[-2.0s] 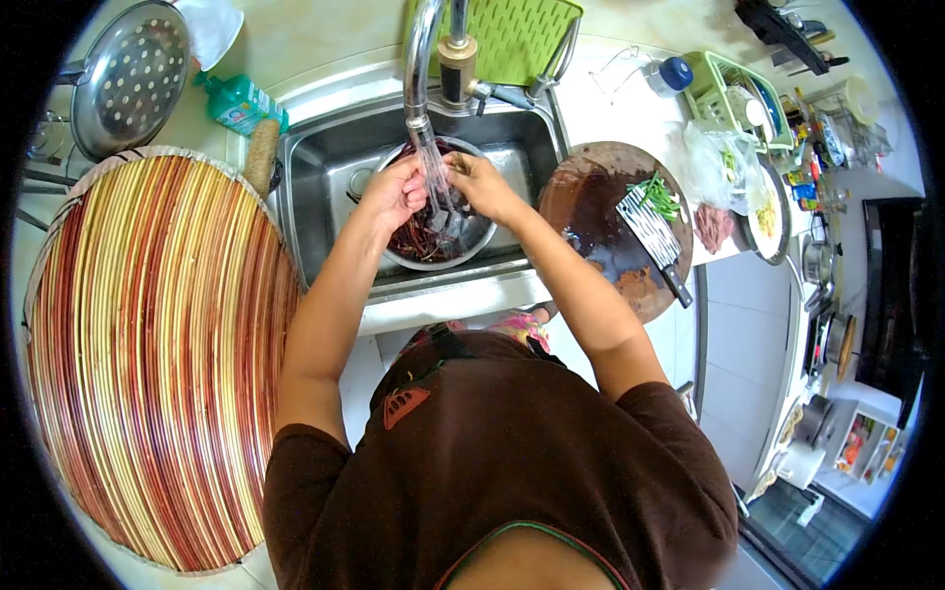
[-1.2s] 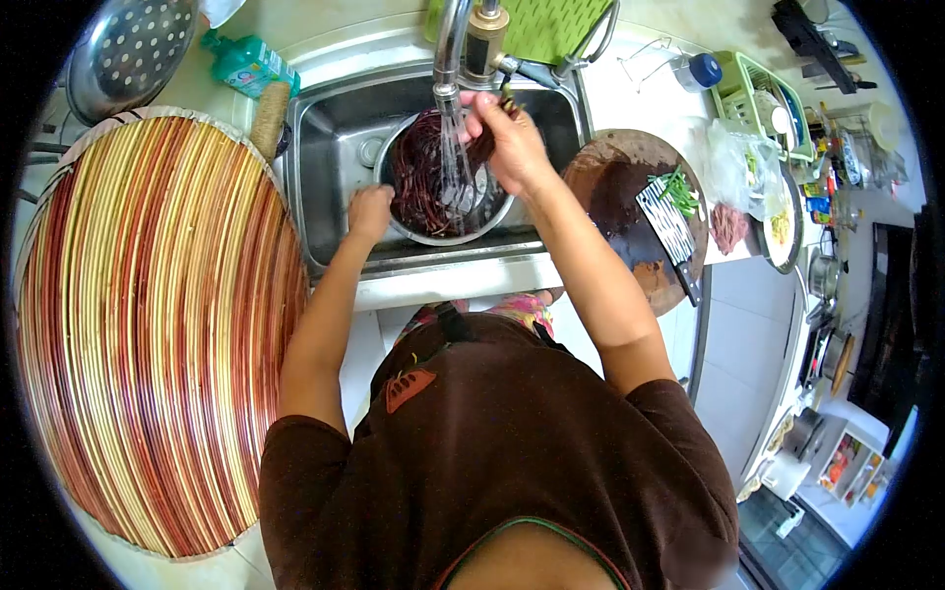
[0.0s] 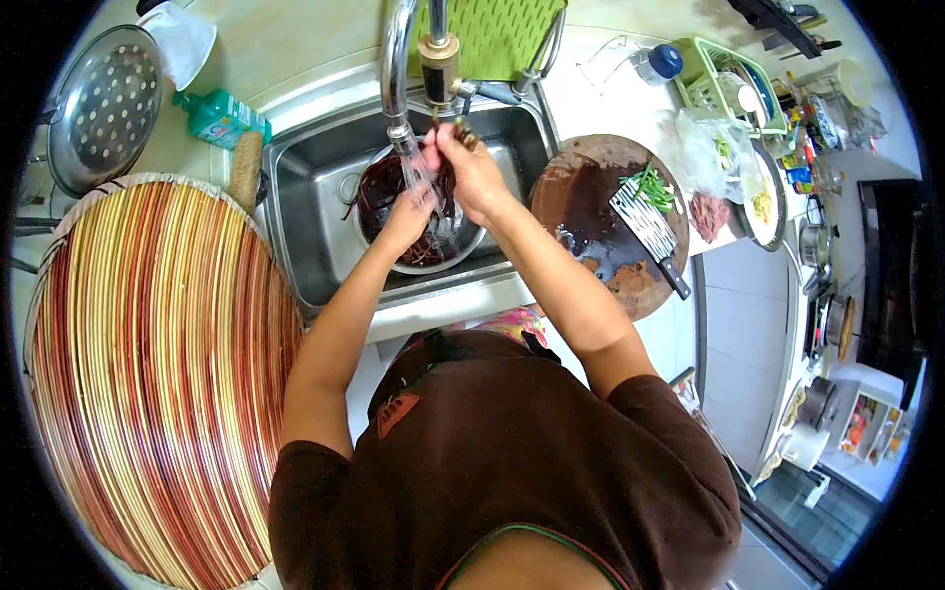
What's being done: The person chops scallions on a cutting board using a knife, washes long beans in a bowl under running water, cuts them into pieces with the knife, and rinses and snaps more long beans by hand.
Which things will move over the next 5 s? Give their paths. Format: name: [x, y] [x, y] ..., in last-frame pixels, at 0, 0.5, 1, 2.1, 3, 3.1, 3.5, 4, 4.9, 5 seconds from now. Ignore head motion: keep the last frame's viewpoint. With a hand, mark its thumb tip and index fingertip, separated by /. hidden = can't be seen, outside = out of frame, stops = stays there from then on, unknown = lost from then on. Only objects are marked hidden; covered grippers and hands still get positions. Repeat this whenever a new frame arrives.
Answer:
large bunch of purple long beans: [442, 178] [468, 161] [431, 153] [488, 159] [466, 194] [468, 192] [439, 193] [465, 161] [400, 202] [400, 205]
left hand: [436, 196]/[436, 178] [418, 204]/[414, 190] [405, 234]/[383, 204] [408, 237]/[398, 218] [399, 166]/[438, 171] [409, 170]/[450, 174] [408, 160]/[425, 165] [400, 203]/[407, 205] [361, 186]/[379, 189] [367, 179]/[354, 175]
right hand: [440, 129]/[428, 141] [579, 69]/[538, 87] [598, 46]/[540, 57] [555, 50]/[525, 89] [434, 197]/[429, 216] [436, 189]/[426, 211] [537, 138]/[513, 179] [674, 66]/[610, 112] [429, 142]/[420, 156] [414, 149]/[408, 161]

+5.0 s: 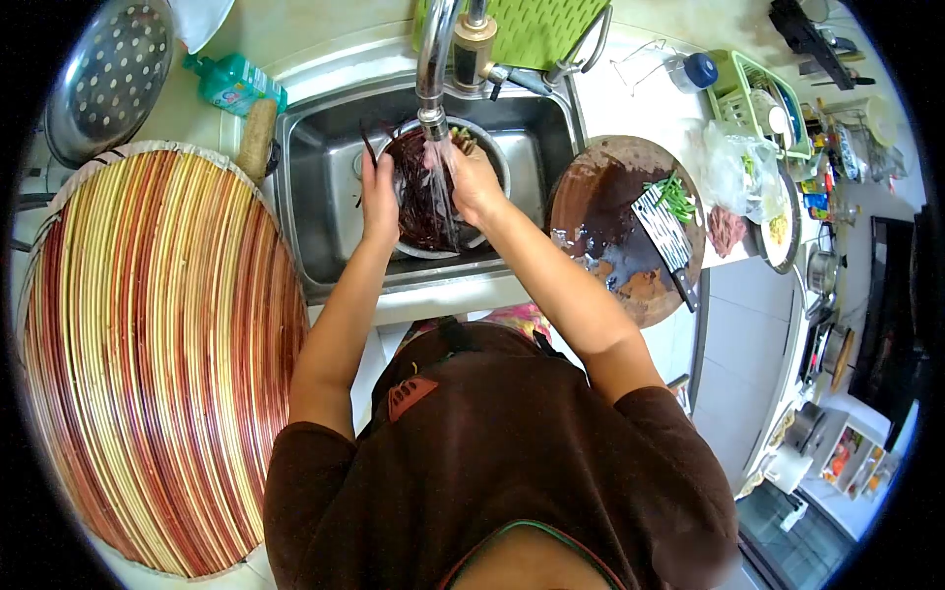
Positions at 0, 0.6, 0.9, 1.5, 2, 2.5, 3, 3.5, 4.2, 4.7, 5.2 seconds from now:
cleaver with striped blade and black handle: [663, 230] [663, 230] [663, 230] [663, 230] [663, 230] [663, 230] [663, 230] [690, 271] [624, 244] [607, 224] [612, 218]
large bunch of purple long beans: [419, 189] [444, 210] [464, 173] [511, 139] [593, 154] [637, 244] [642, 237] [645, 240] [639, 244] [644, 240] [652, 243]
left hand: [387, 159]/[372, 152] [462, 176]/[453, 145] [480, 189]/[476, 154] [481, 190]/[464, 188] [458, 191]/[447, 171] [560, 233]/[545, 205] [577, 222]/[558, 201] [577, 223]/[560, 203] [569, 239]/[552, 217] [570, 240]/[554, 221] [573, 233]/[556, 208]
right hand: [441, 133]/[433, 144] [424, 157]/[434, 131] [464, 105]/[452, 130] [638, 37]/[601, 61] [786, 126]/[761, 132] [747, 263]/[740, 261] [700, 278]/[715, 279] [712, 325]/[719, 308] [621, 319]/[629, 319] [602, 292]/[612, 300] [613, 293]/[623, 298]

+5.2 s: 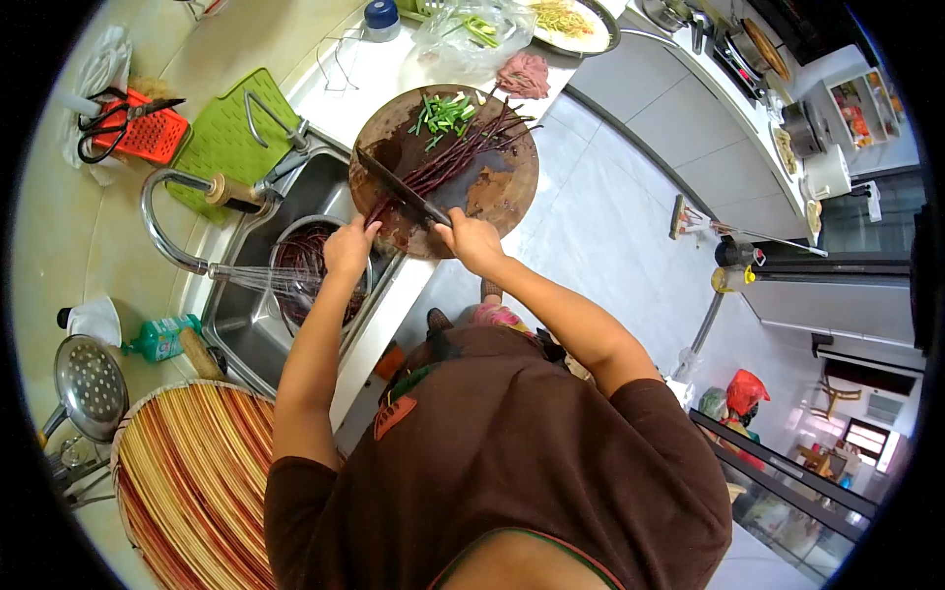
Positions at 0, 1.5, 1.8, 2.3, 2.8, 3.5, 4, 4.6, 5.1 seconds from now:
cleaver with striped blade and black handle: [394, 184] [566, 149] [562, 151] [557, 156] [560, 147] [554, 153] [521, 144] [511, 136] [518, 135]
large bunch of purple long beans: [444, 162] [478, 144] [475, 146] [459, 165] [458, 164] [464, 164] [440, 179] stops
left hand: [378, 224]/[358, 221] [480, 165]/[450, 125] [465, 164]/[459, 144] [429, 187]/[430, 176] [478, 162]/[470, 143] [466, 153]/[462, 146] [493, 166]/[472, 127] [493, 170]/[482, 126] [499, 166]/[479, 124]
right hand: [440, 229]/[457, 221] [583, 207]/[581, 214] [579, 209]/[577, 219] [573, 216]/[579, 221] [574, 205]/[580, 211] [577, 208]/[583, 211] [553, 197]/[565, 199] [553, 184]/[567, 182] [553, 185]/[568, 185]

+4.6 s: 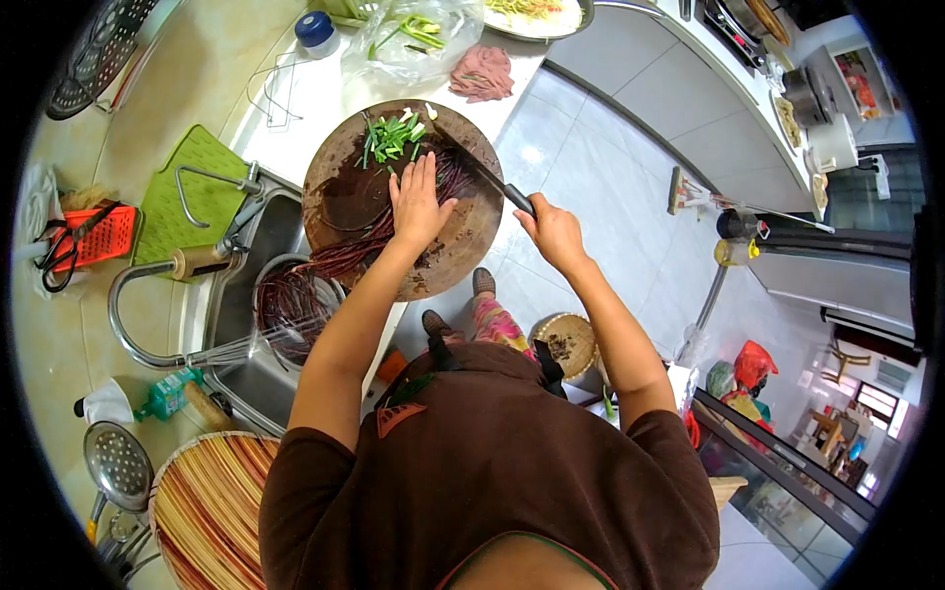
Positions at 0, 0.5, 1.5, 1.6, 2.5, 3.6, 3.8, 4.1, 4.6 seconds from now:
cleaver with striped blade and black handle: [467, 158] [474, 155] [444, 187] [442, 185] [422, 208] [406, 233] [393, 224] [409, 203] [381, 233]
left hand: [450, 200]/[430, 154] [455, 197]/[426, 152] [438, 207]/[423, 181] [437, 205]/[423, 181] [419, 225]/[399, 197] [396, 243]/[376, 217] [391, 244]/[376, 218] [382, 232]/[377, 206] [379, 249]/[356, 222]
right hand: [517, 214]/[534, 207] [517, 215]/[536, 211] [492, 245]/[511, 241] [486, 240]/[503, 235] [470, 273]/[489, 268] [450, 289]/[471, 283] [439, 275]/[459, 268] [451, 254]/[472, 248] [437, 284]/[455, 276]

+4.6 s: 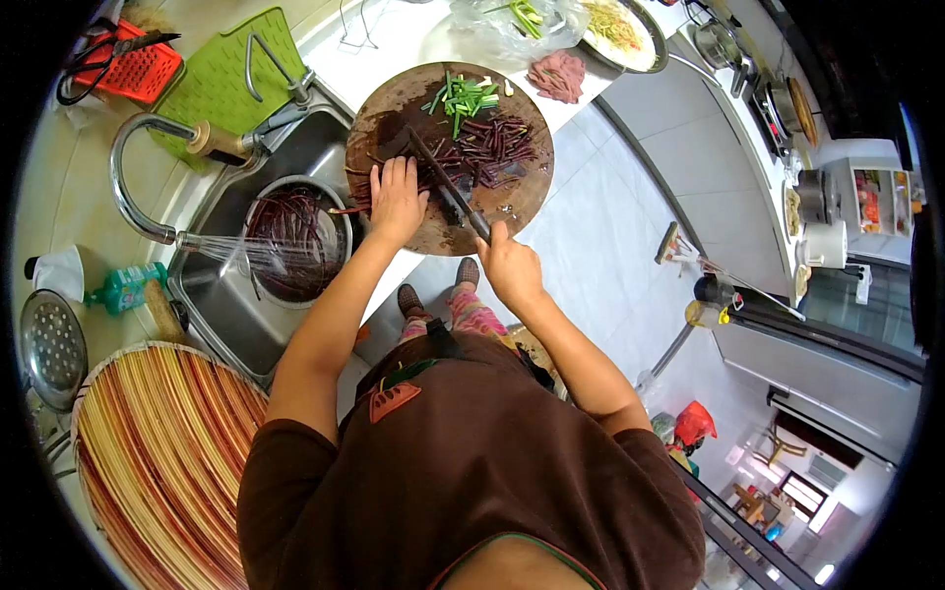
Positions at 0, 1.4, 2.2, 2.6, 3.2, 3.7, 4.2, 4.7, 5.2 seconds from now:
cleaver with striped blade and black handle: [440, 176] [421, 162] [418, 165] [421, 166] [431, 181] [429, 204] [461, 175] [481, 140] [402, 161]
large bunch of purple long beans: [468, 159] [465, 147] [459, 148] [463, 148] [463, 148] [463, 150] [476, 145] [460, 148] [476, 140]
left hand: [423, 194]/[411, 159] [412, 179]/[399, 152] [406, 182]/[384, 152] [402, 181]/[391, 157] [388, 202]/[383, 193] [395, 214]/[392, 210] [405, 174]/[398, 150] [415, 155]/[401, 128] [316, 271]/[315, 261]
right hand: [478, 242]/[499, 239] [450, 210]/[470, 207] [460, 226]/[481, 220] [443, 215]/[464, 211] [481, 243]/[501, 235] [474, 262]/[492, 255] [502, 239]/[519, 237] [514, 217]/[522, 211] [454, 227]/[426, 207]

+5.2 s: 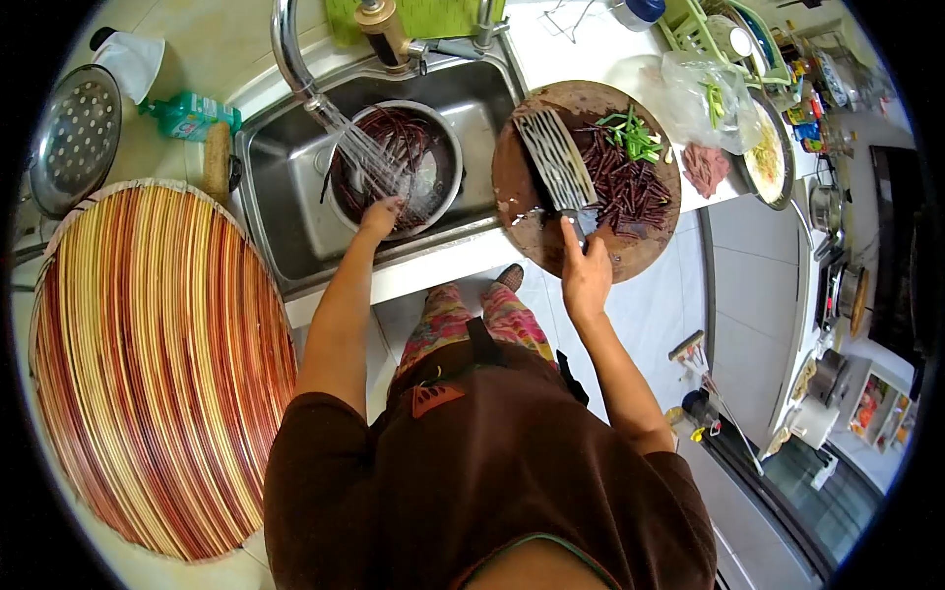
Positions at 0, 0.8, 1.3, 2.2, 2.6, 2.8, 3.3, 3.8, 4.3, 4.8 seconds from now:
small bunch of purple long beans: hidden [389, 175] [389, 171] [367, 178] [385, 179] [385, 183] [372, 166] [379, 181] [373, 170] [363, 130]
left hand: [397, 207]/[400, 198] [398, 222]/[401, 208] [400, 170]/[409, 158] [361, 133]/[371, 132] [373, 129]/[384, 135] [376, 127]/[386, 134] [376, 112]/[385, 112] [371, 117]/[383, 114] [355, 122]/[369, 114] [350, 182]/[323, 137]
right hand: [577, 253]/[567, 221] [399, 223]/[400, 211] [401, 161]/[416, 146] [380, 167]/[374, 154] [402, 196]/[407, 191] [400, 208]/[405, 197] [376, 137]/[374, 126] [381, 121]/[369, 129] [365, 154]/[368, 149] [393, 93]/[387, 82]

